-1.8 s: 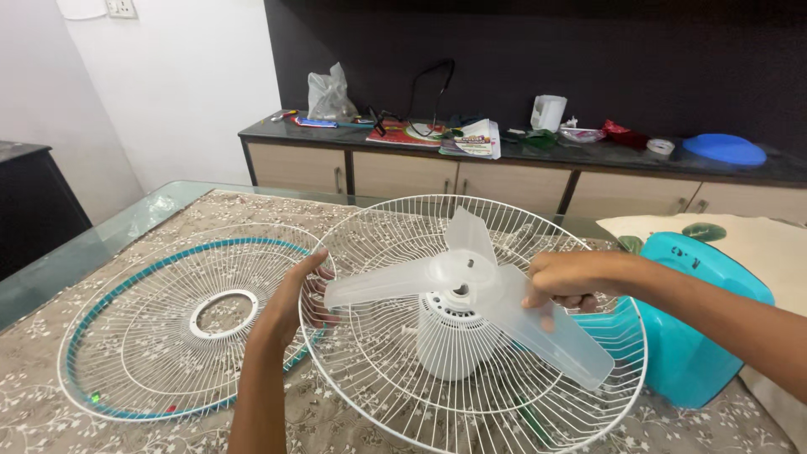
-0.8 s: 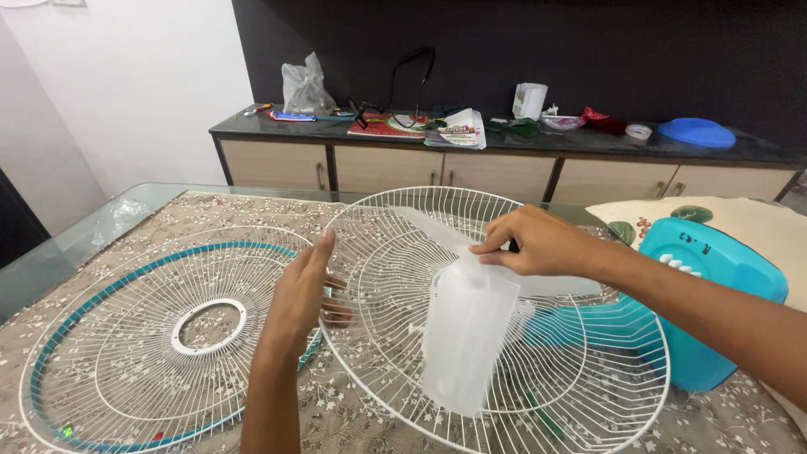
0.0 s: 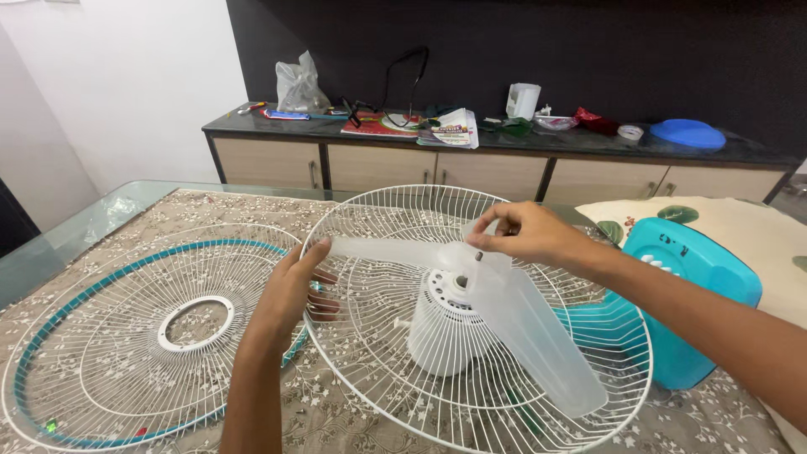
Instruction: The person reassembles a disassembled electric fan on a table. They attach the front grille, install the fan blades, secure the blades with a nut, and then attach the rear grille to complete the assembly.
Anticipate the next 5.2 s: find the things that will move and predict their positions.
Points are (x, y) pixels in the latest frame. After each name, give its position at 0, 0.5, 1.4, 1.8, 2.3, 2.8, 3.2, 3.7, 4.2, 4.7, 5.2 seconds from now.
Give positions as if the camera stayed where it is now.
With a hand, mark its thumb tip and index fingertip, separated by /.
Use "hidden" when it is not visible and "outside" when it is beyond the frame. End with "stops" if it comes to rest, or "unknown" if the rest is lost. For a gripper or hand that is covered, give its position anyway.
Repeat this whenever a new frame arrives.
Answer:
black blade nut: (504, 227) (514, 260) (483, 250) (472, 253) stops
left hand: (321, 242)/(319, 248) (324, 243)/(315, 251) (331, 297)/(334, 281) (339, 285)/(336, 279) (340, 288)/(335, 272) stops
right hand: (475, 251)/(482, 241) (477, 277)/(474, 256) (463, 226)/(459, 225) (468, 260)/(450, 243) (488, 270)/(466, 241) (463, 261)/(492, 255) (467, 228)/(493, 244) (464, 241)/(505, 261) (479, 255)/(464, 246) (481, 255)/(467, 246) (486, 260)/(459, 236)

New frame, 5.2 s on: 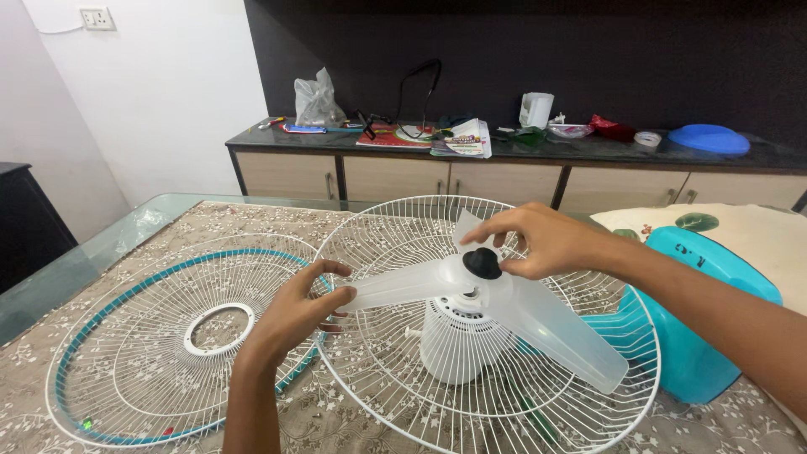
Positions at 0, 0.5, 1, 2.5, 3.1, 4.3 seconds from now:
left hand: (351, 296)/(345, 277) (352, 296)/(347, 276) (352, 294)/(347, 275) (352, 294)/(345, 273) (348, 289)/(346, 277) (264, 417)/(257, 396)
right hand: (490, 266)/(464, 243) (483, 264)/(477, 250) (494, 269)/(464, 240) (471, 274)/(469, 260) (468, 259)/(468, 255) (528, 357)/(519, 319)

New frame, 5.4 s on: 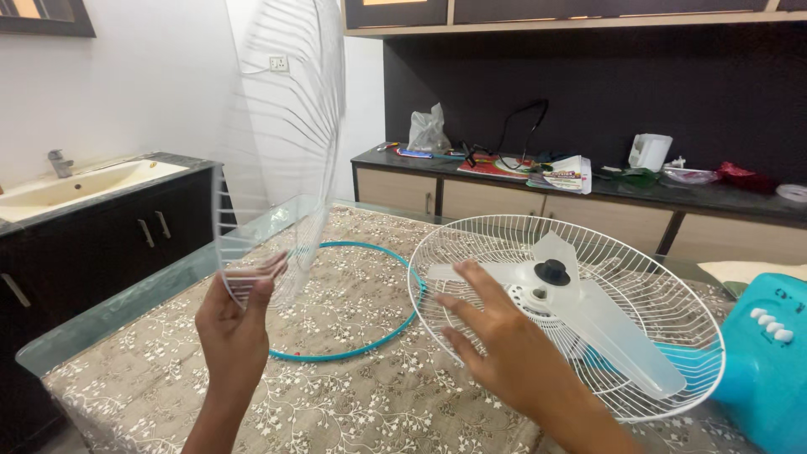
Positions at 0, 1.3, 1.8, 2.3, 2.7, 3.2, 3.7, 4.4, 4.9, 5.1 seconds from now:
white wire front grille: (303, 139) (565, 236) (544, 248) (545, 250) (541, 248) stops
teal plastic rim ring: (335, 300) (335, 300) (335, 300) (335, 300) (335, 300) (335, 300) (324, 305) (254, 320) (297, 297) (353, 286)
left hand: (268, 278)/(270, 269) (423, 281)/(419, 314) (418, 288)/(412, 321) (423, 290)/(415, 312) (419, 291)/(401, 288) (375, 305)/(362, 305) (265, 351)/(237, 349) (167, 390)/(163, 382) (187, 375)/(178, 353) (218, 350)/(209, 327)
right hand: (444, 336)/(435, 296) (731, 310)/(724, 325) (699, 310)/(695, 323) (710, 308)/(702, 313) (721, 311)/(715, 311) (706, 311)/(730, 307) (564, 318)/(598, 283) (336, 402)/(349, 371) (377, 286)/(428, 257) (459, 265)/(489, 231)

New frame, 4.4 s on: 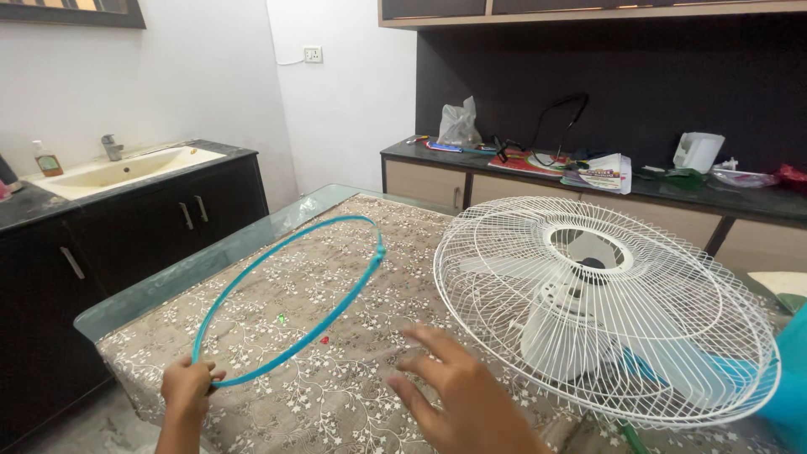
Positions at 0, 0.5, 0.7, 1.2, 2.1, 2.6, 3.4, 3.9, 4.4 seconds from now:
teal plastic rim ring: (290, 301) (343, 279) (403, 271) (610, 289) (615, 297) (614, 303) stops
left hand: (208, 363)/(204, 355) (230, 349)/(222, 327) (263, 326)/(253, 304) (434, 258)/(429, 247) (446, 261)/(441, 256) (443, 271)/(439, 260) (422, 263)/(419, 261) (455, 265)/(484, 230) (489, 191)/(541, 170)
right hand: (386, 384)/(396, 355) (432, 270)/(479, 244) (520, 252)/(548, 219) (778, 297)/(791, 277) (792, 339)/(788, 329) (791, 348)/(796, 330) outside outside outside/(802, 278)

